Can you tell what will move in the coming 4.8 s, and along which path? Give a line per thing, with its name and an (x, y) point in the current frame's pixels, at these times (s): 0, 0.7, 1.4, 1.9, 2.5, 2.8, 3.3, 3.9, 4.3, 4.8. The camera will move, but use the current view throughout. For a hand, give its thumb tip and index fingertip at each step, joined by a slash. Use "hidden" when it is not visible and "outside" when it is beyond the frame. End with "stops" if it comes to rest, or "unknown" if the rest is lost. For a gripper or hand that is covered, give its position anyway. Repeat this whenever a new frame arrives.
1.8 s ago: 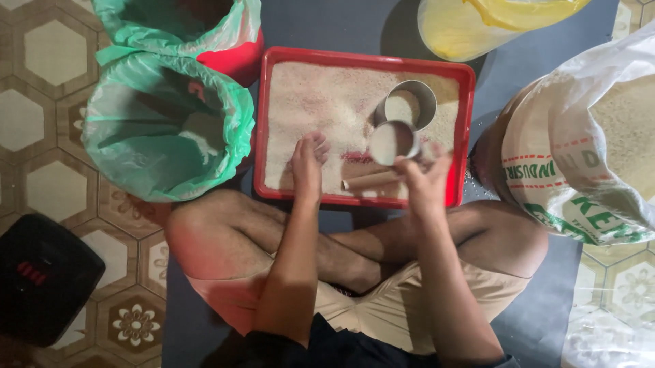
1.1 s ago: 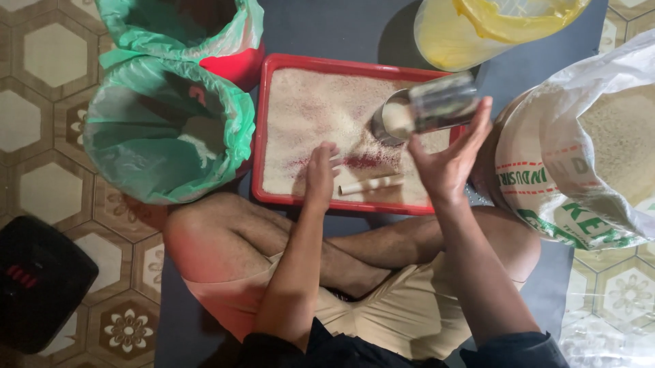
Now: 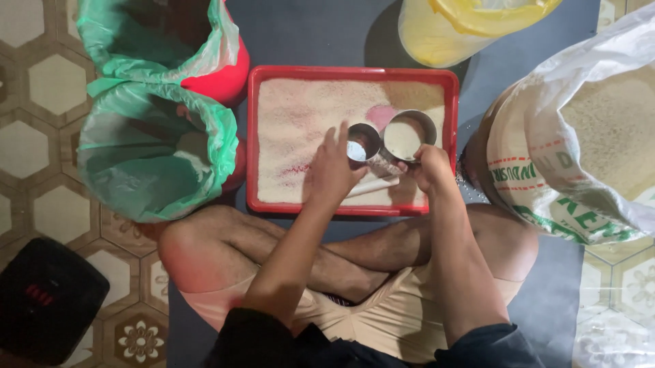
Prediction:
large steel measuring cup with yellow label: (408, 137) (432, 142) (421, 138) (420, 134) stops
short white pipe: (372, 186) (372, 186) (331, 176) (309, 182) (316, 183) stops
left hand: (366, 171)/(344, 121) (349, 190)/(352, 184) (325, 199)/(317, 175) (321, 189)/(314, 175) (322, 192)/(329, 175) stops
right hand: (415, 150)/(419, 148) (420, 153)/(434, 132) (399, 149)/(443, 136) (399, 151)/(456, 132) (392, 154)/(462, 133) (390, 155)/(462, 135) stops

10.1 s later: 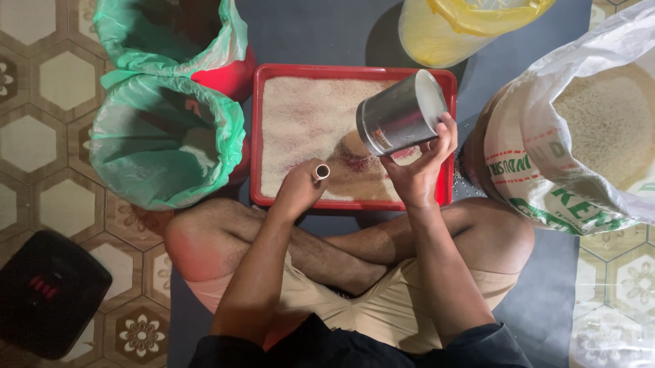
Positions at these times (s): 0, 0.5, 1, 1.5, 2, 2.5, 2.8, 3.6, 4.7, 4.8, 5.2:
small steel measuring cup: (354, 144) (354, 144) (354, 144) (354, 144) (354, 144) (361, 141) (362, 142) (253, 105) (169, 126) stops
large steel measuring cup with yellow label: (402, 113) (472, 112) (455, 121) (455, 121) (453, 122) (455, 121) (438, 126) (440, 124) (434, 126) stops
short white pipe: (321, 173) (330, 155) (355, 161) (331, 133) (357, 146) (373, 181) stops
left hand: (327, 181)/(325, 173) (331, 171)/(326, 154) (349, 179)/(345, 163) (335, 156)/(325, 157) (355, 169)/(348, 157) (363, 178)/(343, 149) (376, 163)/(345, 122) (277, 114)/(207, 81) (134, 131)/(153, 115) (131, 132)/(152, 116) (128, 136)/(147, 121)
right hand: (379, 148)/(444, 122) (427, 153)/(530, 124) (424, 155)/(506, 136) (425, 152)/(497, 135) (423, 153)/(500, 135) (422, 152)/(502, 136) (429, 139)/(476, 139) (429, 134)/(471, 134) (433, 143)/(464, 132) stops

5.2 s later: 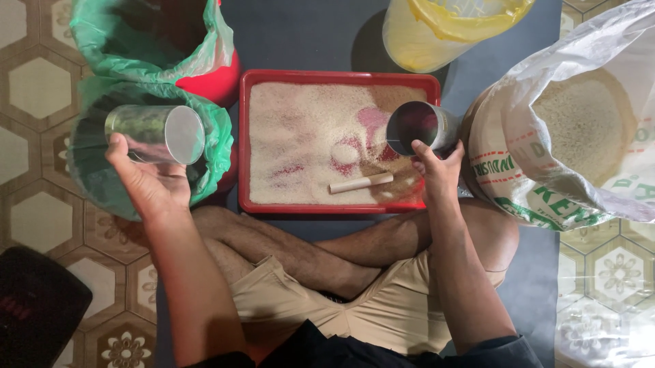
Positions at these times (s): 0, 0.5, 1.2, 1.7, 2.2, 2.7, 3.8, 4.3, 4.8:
small steel measuring cup: (155, 134) (158, 132) (306, 163) (314, 164) (328, 153) (275, 117) (272, 164) (310, 160) (321, 157)
large steel measuring cup with yellow label: (421, 130) (421, 130) (425, 132) (402, 142) (411, 125) (405, 102) (401, 142) (346, 153) (372, 123)
left hand: (113, 143)/(132, 128) (117, 142)/(131, 122) (304, 148)/(294, 152) (328, 177)/(294, 147) (338, 151)/(307, 146) (295, 123)/(249, 103) (290, 169)/(241, 157) (329, 171)/(288, 151) (351, 175)/(296, 150)
right hand: (420, 145)/(449, 135) (421, 146)/(448, 137) (395, 150)/(456, 132) (376, 163)/(435, 135) (386, 143)/(445, 121) (378, 126)/(435, 97) (379, 162)/(431, 139) (335, 174)/(378, 147) (394, 138)/(387, 156)

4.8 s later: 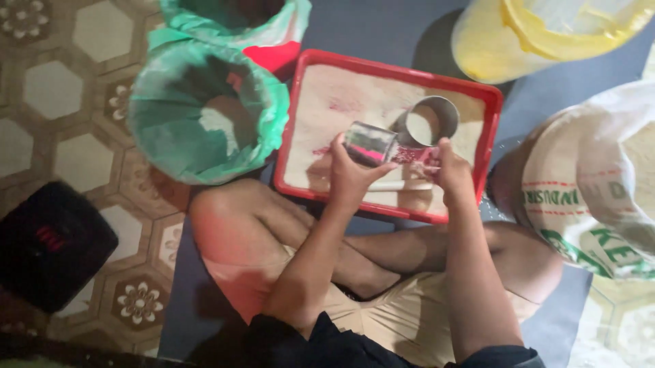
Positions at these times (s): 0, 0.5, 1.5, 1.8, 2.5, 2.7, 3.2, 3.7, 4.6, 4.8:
small steel measuring cup: (369, 145) (374, 149) (431, 186) (380, 171) (432, 141) (476, 115) (477, 137) (489, 147) (447, 157) (445, 155)
short white pipe: (399, 186) (397, 166) (419, 155) stops
left hand: (399, 170)/(345, 133) (387, 162)/(359, 139) (337, 158)/(316, 155) (354, 168)/(349, 162) (337, 141)/(347, 141) (341, 145)/(337, 143) (337, 117)/(310, 106) (371, 115)/(360, 108) (386, 148)/(384, 135) (392, 170)/(388, 157)
right hand: (445, 138)/(431, 156) (405, 180)/(409, 172) (416, 196)/(447, 183) (361, 185)/(394, 162) (427, 165)/(457, 145) (445, 148)/(517, 110) (445, 163)/(507, 134) (458, 170)/(525, 149) (431, 175)/(475, 150) (424, 169)/(473, 146)

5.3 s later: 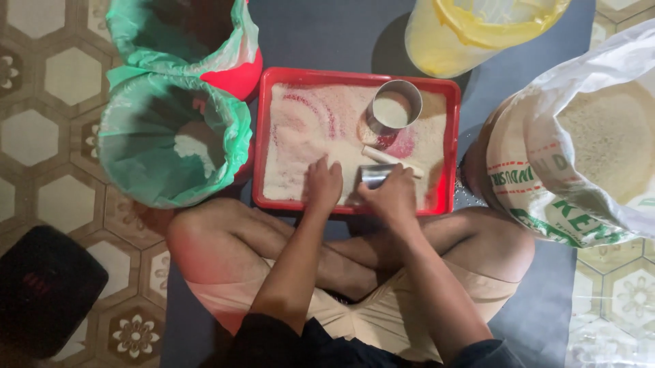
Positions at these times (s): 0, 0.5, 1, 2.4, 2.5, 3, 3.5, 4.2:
small steel measuring cup: (378, 177) (369, 162) (419, 120) (346, 129) (356, 133) stops
large steel measuring cup with yellow label: (394, 107) (394, 107) (394, 107) (399, 130) (405, 137) (423, 143) (411, 131) (400, 129)
short white pipe: (393, 162) (393, 162) (393, 162) (393, 162) (393, 162) (393, 162) (393, 162) (316, 138)
left hand: (338, 165)/(327, 158) (347, 155)/(350, 151) (327, 152)/(331, 146) (352, 146)/(351, 108) (359, 154)/(364, 113) (381, 175)/(381, 170) (342, 170)/(350, 164) (325, 151)/(312, 140)
right hand: (360, 187)/(398, 168) (348, 173)/(388, 150) (406, 140)/(459, 115) (403, 146)/(413, 148) (405, 151)/(412, 151) (418, 161)/(423, 155) (414, 144)/(424, 141) (388, 152)/(437, 134)

